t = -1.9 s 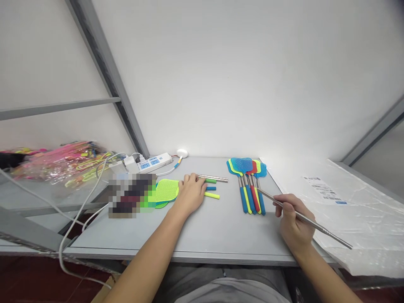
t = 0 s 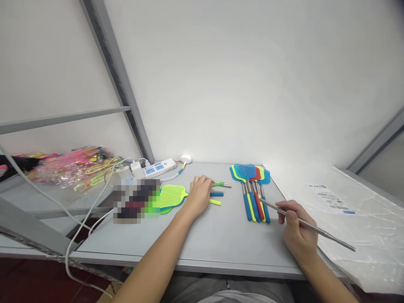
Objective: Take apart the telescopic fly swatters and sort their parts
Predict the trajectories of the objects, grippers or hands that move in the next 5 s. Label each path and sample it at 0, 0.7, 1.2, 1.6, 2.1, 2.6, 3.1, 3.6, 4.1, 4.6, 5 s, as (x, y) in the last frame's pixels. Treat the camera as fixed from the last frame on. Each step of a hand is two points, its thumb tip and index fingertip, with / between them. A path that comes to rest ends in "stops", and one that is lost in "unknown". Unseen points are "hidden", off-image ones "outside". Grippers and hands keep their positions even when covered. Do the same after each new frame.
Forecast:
telescopic metal rod: (307, 225) (307, 224) (307, 224) (307, 223) (262, 224) (270, 228) (271, 233) (264, 221) (259, 224) stops
yellow handle grip: (215, 202) (215, 202) (215, 202) (217, 187) (222, 221) (224, 228) (222, 231) (222, 224) (222, 224) (223, 225) (225, 230)
left hand: (213, 184)/(215, 188) (213, 190)/(215, 190) (213, 199)/(213, 198) (213, 190)/(216, 194) (223, 227)/(218, 233) (224, 231)/(218, 238) (224, 231)/(221, 238) (220, 225)/(222, 227) (217, 225)/(223, 225) (220, 228)/(225, 227) (223, 235)/(228, 230)
right hand: (287, 209)/(276, 206) (286, 210)/(276, 206) (287, 210)/(277, 207) (287, 209)/(277, 207) (247, 220)/(244, 224) (257, 222)/(252, 226) (254, 237)/(251, 234) (247, 224)/(243, 226) (248, 219)/(240, 223) (250, 219)/(244, 225) (246, 224)/(244, 223)

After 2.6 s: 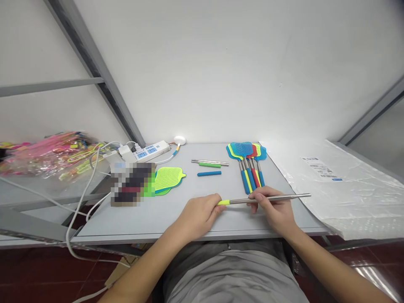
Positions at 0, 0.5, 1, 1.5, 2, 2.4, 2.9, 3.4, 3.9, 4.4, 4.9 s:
telescopic metal rod: (268, 199) (269, 202) (262, 193) (258, 196) (262, 195) (260, 196) (205, 172) (186, 163) (195, 166) (193, 168) (168, 175)
yellow handle grip: (223, 203) (221, 207) (221, 200) (221, 200) (222, 201) (224, 205) (209, 193) (195, 184) (197, 187) (198, 188) (177, 191)
left hand: (223, 205)/(218, 212) (223, 206)/(220, 211) (219, 200)/(221, 202) (217, 201)/(222, 200) (219, 203)/(224, 202) (222, 209)/(226, 204) (209, 196)/(212, 191) (204, 194)/(195, 175) (194, 192)/(184, 175) (199, 193)/(188, 174) (176, 186)/(179, 180)
right hand: (255, 194)/(250, 199) (253, 208)/(250, 206) (246, 197)/(242, 199) (246, 192)/(238, 197) (249, 193)/(243, 198) (245, 198)/(242, 197) (200, 149)/(197, 164) (175, 143)/(185, 164) (183, 152)/(192, 169) (178, 157)/(186, 174) (173, 149)/(168, 155)

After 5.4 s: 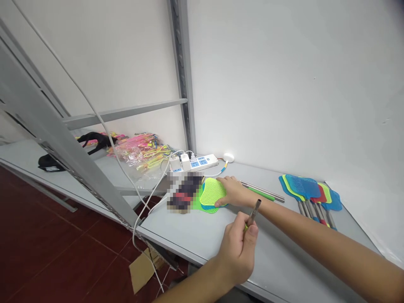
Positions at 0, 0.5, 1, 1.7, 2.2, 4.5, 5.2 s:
telescopic metal rod: (254, 213) (261, 213) (280, 222) (291, 235) (288, 232) (336, 278) (372, 264)
yellow handle grip: (246, 228) (251, 228) hidden hidden hidden outside (274, 247)
yellow swatter head: (213, 192) (228, 193) (362, 230) (353, 243) (353, 244) (376, 253) outside
left hand: (253, 225)/(254, 234) (259, 226)/(258, 235) (269, 234)/(271, 229) (271, 238)/(274, 230) (269, 237)/(272, 230) (354, 301)/outside (324, 263)/(306, 270)
right hand: (215, 206)/(215, 180) (228, 187)/(233, 191) (369, 235)/(368, 254) (358, 249)/(350, 262) (352, 250)/(347, 260) (342, 258)/(344, 279) outside

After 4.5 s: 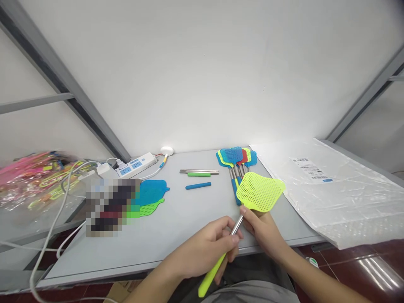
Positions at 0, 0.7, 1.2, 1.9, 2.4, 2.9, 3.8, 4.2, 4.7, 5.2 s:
telescopic metal rod: (237, 224) (255, 202) (249, 207) (248, 222) (241, 219) (250, 213) (280, 226) (276, 235) (260, 234) (236, 229)
yellow handle grip: (212, 274) (193, 226) (184, 202) (179, 223) (119, 238) (68, 250) (123, 253) (53, 282) outside outside
yellow swatter head: (260, 192) (327, 175) (341, 214) (336, 226) (340, 204) (364, 177) hidden hidden outside (394, 227)
left hand: (242, 236)/(242, 242) (229, 218)/(220, 229) (211, 206)/(226, 204) (229, 213)/(230, 235) (182, 219)/(175, 247) (146, 219)/(141, 252) (161, 231)/(171, 259) (118, 244)/(116, 277) (148, 243)/(154, 253) (139, 257)/(157, 245)
right hand: (240, 207)/(246, 220) (282, 184)/(291, 205) (245, 200)/(249, 218) (245, 214)/(255, 231) (271, 205)/(284, 227) (312, 192)/(331, 217) (261, 209)/(263, 234) (291, 209)/(297, 239) (266, 216)/(270, 227) (260, 215)/(252, 218)

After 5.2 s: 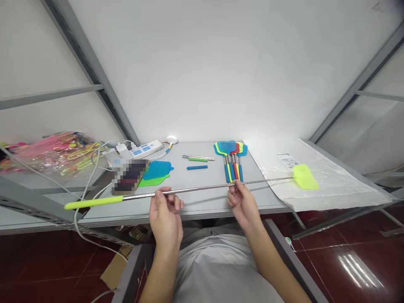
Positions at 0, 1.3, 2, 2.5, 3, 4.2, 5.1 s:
telescopic metal rod: (221, 186) (255, 189) (268, 184) (265, 181) (232, 197) (211, 195) (207, 194)
yellow handle grip: (93, 203) (137, 199) (162, 211) (180, 210) (146, 214) (170, 208) (162, 206)
yellow swatter head: (305, 177) (382, 172) (367, 153) (355, 147) (322, 179) (263, 181) (262, 181)
left hand: (159, 191)/(169, 190) (189, 193)/(198, 192) (126, 193)/(146, 189) (164, 191)/(173, 194) (110, 197)/(113, 193) (136, 193)/(143, 200) (152, 191)/(157, 189)
right hand: (238, 181)/(234, 184) (256, 182)/(248, 192) (275, 175)/(267, 186) (241, 185)/(233, 192) (281, 175)/(271, 178) (254, 179)/(240, 175) (257, 180)/(247, 172)

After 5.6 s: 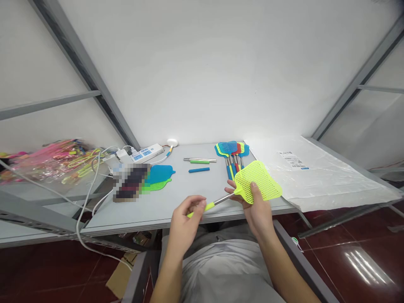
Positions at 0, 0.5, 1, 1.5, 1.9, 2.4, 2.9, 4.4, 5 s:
telescopic metal rod: (224, 199) (233, 200) (213, 184) (212, 179) (246, 159) (239, 160) (236, 159) hidden (226, 151)
yellow handle grip: (202, 210) (214, 213) (210, 208) (216, 198) (248, 170) (242, 170) (240, 173) hidden (228, 157)
yellow swatter head: (257, 183) (265, 177) (221, 150) (202, 146) (242, 144) (234, 147) (233, 146) (226, 144) (226, 144)
blue handle grip: (199, 170) (199, 170) (199, 170) (199, 170) (199, 170) (199, 170) (199, 170) (202, 184) (215, 190)
telescopic metal rod: (200, 160) (200, 160) (200, 160) (200, 160) (200, 160) (200, 160) (200, 160) (218, 146) (237, 162)
left hand: (206, 203)/(207, 203) (219, 212)/(220, 217) (208, 201)/(212, 202) (213, 197)/(218, 190) (178, 193)/(181, 190) (179, 194)/(181, 191) (184, 192)/(186, 188) (200, 186)/(207, 191) (212, 191)/(218, 193)
right hand: (253, 181)/(240, 178) (253, 182)/(247, 177) (215, 204)/(209, 194) (218, 205)/(215, 191) (247, 167)/(247, 163) (241, 168)/(241, 169) (236, 171)/(234, 167) (218, 141)/(218, 140) (231, 162)/(231, 163)

